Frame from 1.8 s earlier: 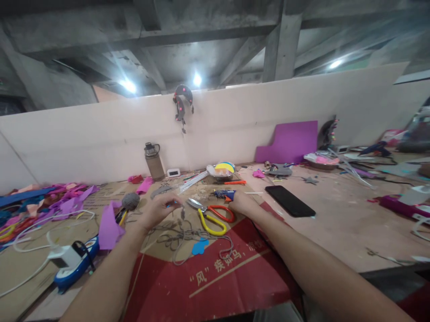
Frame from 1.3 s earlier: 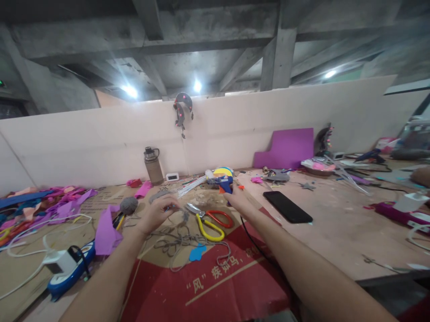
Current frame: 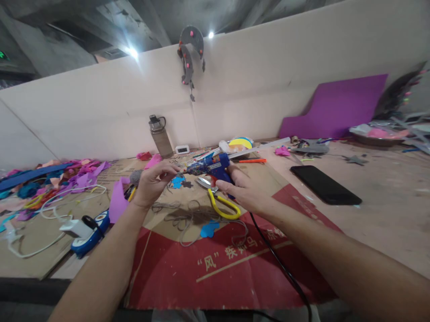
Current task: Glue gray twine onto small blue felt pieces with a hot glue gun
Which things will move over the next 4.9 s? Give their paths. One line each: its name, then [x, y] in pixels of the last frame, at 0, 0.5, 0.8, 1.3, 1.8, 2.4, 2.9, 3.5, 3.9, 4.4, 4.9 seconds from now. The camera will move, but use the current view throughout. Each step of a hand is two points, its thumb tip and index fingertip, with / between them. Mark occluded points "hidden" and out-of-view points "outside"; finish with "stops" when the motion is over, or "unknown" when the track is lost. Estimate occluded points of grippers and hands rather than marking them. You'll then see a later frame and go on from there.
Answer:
blue hot glue gun: [216, 166] [215, 168] [215, 168] [215, 168] [215, 168] [216, 168] [217, 167] [217, 166] [236, 171] [242, 182] [242, 182]
gray twine with small gray felt stars: [185, 180] [185, 182] [185, 181] [184, 181] [184, 182] [185, 181] [183, 181] [183, 180] [188, 183] [189, 184] [194, 186]
left hand: [176, 173]/[176, 176] [176, 174]/[176, 176] [175, 173]/[175, 175] [176, 173]/[175, 175] [176, 173]/[175, 176] [175, 175]/[175, 176] [174, 174]/[174, 175] [174, 173]/[173, 175] [179, 177]/[178, 178] [181, 180]/[182, 180] [184, 182]/[185, 181]
right hand: [216, 180]/[212, 172] [214, 182]/[211, 174] [215, 182]/[211, 172] [215, 183]/[211, 173] [215, 182]/[211, 172] [217, 181]/[211, 167] [217, 181]/[211, 166] [219, 179]/[214, 168] [234, 175]/[238, 178] [189, 188]/[187, 186] [196, 184]/[198, 191]

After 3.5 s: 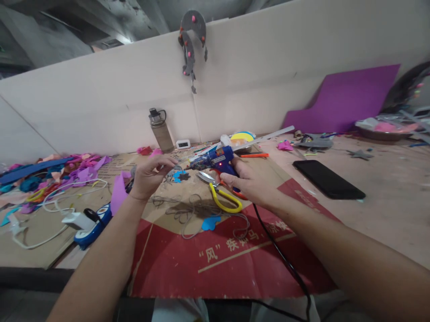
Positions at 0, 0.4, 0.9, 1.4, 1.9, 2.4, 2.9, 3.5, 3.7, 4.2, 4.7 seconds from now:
blue hot glue gun: [220, 158] [238, 164] [245, 174] stops
gray twine with small gray felt stars: [183, 174] [189, 177] [190, 178] [195, 179] [198, 178] [200, 175] [199, 171] [197, 174] [195, 174] stops
left hand: [175, 166]/[174, 168] [180, 170]/[179, 171] [182, 173]/[183, 174] [185, 176]/[186, 175] [182, 172]/[184, 174] [182, 173]/[183, 174] [188, 174]/[185, 169] [184, 174]/[184, 174] [184, 174]/[184, 174] [184, 174]/[183, 174] [184, 173]/[181, 172]
right hand: [221, 173]/[216, 162] [236, 170]/[239, 173] [190, 182]/[188, 180] [197, 178]/[199, 185] [201, 181]/[199, 172] [204, 180]/[200, 171] [206, 176]/[203, 167] [213, 176]/[207, 175] [212, 178]/[204, 177] [211, 182]/[202, 182] [210, 185]/[199, 185]

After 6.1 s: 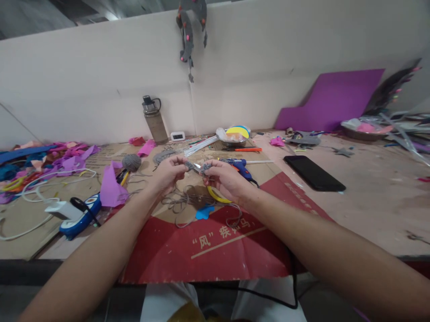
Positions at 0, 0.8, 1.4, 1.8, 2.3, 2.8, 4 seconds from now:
left hand: [191, 170]/[188, 164] [195, 173]/[192, 166] [199, 173]/[196, 168] [192, 163]/[187, 169] [193, 161]/[195, 164] [194, 169]/[193, 172] [195, 166]/[190, 163]
right hand: [205, 175]/[206, 169] [200, 167]/[206, 171] [199, 169]/[205, 176] [201, 166]/[208, 172] [202, 173]/[204, 176] [196, 172]/[196, 171] [201, 173]/[200, 165]

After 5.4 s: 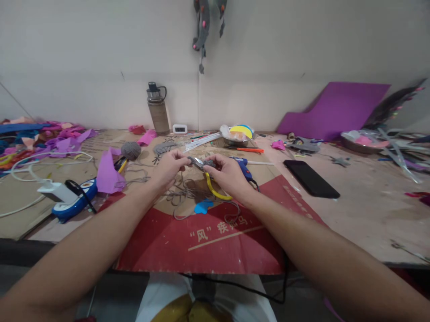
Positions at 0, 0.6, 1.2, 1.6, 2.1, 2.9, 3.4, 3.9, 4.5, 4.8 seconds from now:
left hand: [192, 161]/[187, 160] [196, 164]/[196, 162] [201, 168]/[197, 165] [196, 165]/[193, 160] [192, 156]/[194, 158] [194, 162]/[191, 157] [194, 159]/[192, 158] [194, 163]/[192, 158] [194, 157]/[194, 160] [191, 153]/[194, 160]

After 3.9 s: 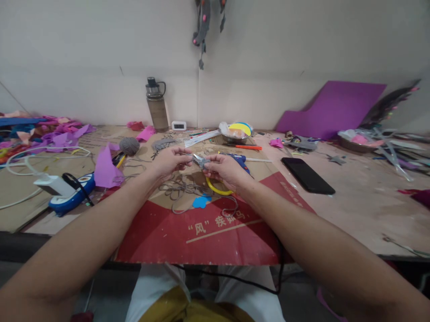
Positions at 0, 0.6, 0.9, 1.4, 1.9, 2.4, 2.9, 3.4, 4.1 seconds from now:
gray twine with small gray felt stars: [201, 162] [199, 161] [199, 161] [201, 159] [200, 161] [195, 151] [202, 156] [195, 153] [194, 152]
left hand: [193, 158]/[191, 154] [193, 152]/[193, 155] [189, 149]/[192, 155] [196, 160]/[194, 155] [202, 157]/[201, 166] [197, 149]/[194, 157] [204, 156]/[198, 162] [199, 150]/[196, 156] [197, 150]/[195, 154]
right hand: [203, 165]/[206, 161] [204, 163]/[205, 159] [206, 161]/[206, 158] [206, 158]/[207, 155] [203, 157]/[204, 153] [205, 156]/[206, 158] [207, 159]/[209, 163] [211, 154]/[208, 155] [215, 152]/[214, 156]

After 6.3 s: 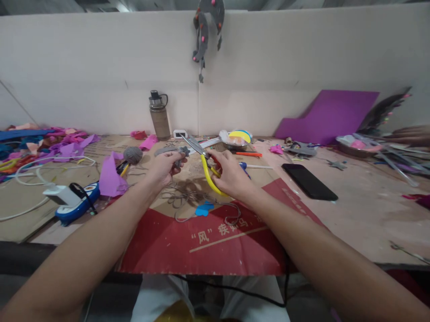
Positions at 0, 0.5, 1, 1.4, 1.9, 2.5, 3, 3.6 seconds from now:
right hand: [214, 174]/[206, 151] [211, 174]/[204, 157] [211, 174]/[205, 160] [210, 175]/[205, 161] [212, 169]/[207, 154] [206, 175]/[205, 161] stops

